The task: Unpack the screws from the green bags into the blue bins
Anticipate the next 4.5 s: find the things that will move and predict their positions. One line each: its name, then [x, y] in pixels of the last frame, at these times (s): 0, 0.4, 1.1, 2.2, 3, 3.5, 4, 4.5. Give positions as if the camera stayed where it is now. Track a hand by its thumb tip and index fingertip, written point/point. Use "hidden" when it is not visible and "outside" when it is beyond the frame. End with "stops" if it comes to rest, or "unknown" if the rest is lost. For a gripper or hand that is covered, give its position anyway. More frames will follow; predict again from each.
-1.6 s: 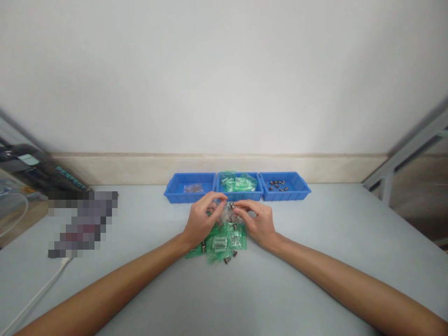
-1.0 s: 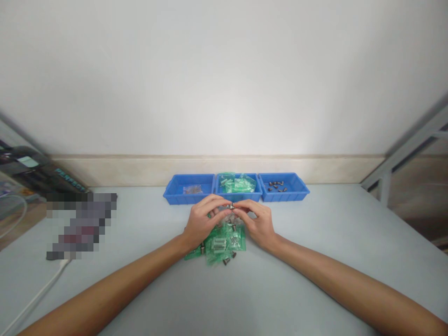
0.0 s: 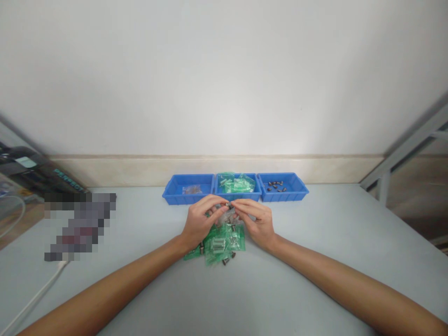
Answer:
right hand: [237, 209]/[228, 205] [236, 209]/[227, 205] [236, 209]/[229, 206] [234, 208]/[234, 210] [234, 207]/[232, 210] [235, 205]/[233, 212] [236, 206]/[233, 212] [231, 211]/[226, 208]

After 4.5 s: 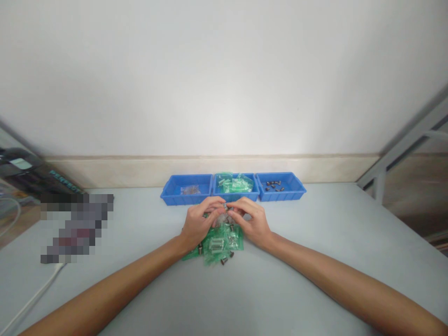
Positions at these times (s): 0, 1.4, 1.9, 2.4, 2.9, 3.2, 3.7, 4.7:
right hand: [229, 211]/[224, 208] [234, 213]/[231, 221] unknown

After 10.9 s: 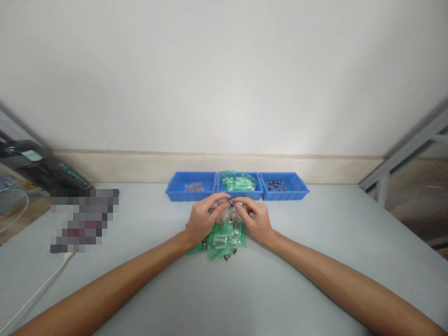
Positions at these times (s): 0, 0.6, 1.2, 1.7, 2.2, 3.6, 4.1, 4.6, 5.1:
small metal screw: [232, 203] [229, 205] [231, 205] [232, 204] [276, 170] hidden hidden hidden hidden
pile of green bags and screws: [221, 237] [221, 237] [221, 237] [221, 237] [221, 237] [224, 231] [229, 227] stops
left hand: [227, 203]/[229, 198] [228, 204]/[227, 200] [226, 201]/[227, 201] [227, 202]/[228, 204] [224, 201]/[226, 204] [222, 253]/[223, 209] [232, 246]/[222, 203] [230, 246]/[225, 206] [226, 230]/[220, 202]
right hand: [236, 204]/[231, 203] [231, 208]/[227, 204] [234, 207]/[232, 204] [235, 203]/[235, 203] [277, 166]/[273, 172] [229, 253]/[227, 208] [235, 239]/[235, 204] [237, 252]/[237, 207] [243, 226]/[242, 204]

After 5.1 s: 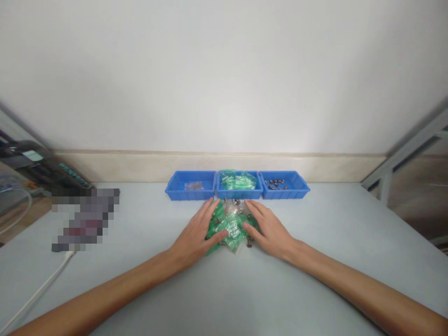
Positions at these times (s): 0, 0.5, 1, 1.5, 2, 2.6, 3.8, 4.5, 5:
small metal screw: hidden hidden hidden hidden [234, 201] [244, 202] [239, 208] [228, 200] [231, 200]
left hand: [225, 230]/[220, 201] [205, 203]/[206, 194] [210, 183]/[211, 181] [208, 188]/[212, 187] [209, 189]/[213, 189] [213, 193]/[218, 195] [202, 190]/[205, 188] [218, 196]/[221, 196] [226, 204]/[229, 200]
right hand: [243, 225]/[242, 203] [259, 219]/[257, 216] [260, 226]/[261, 229] [256, 217]/[254, 223] [237, 199]/[232, 203] [248, 204]/[243, 207] [242, 212]/[240, 215] [233, 200]/[230, 199] [232, 202]/[231, 202]

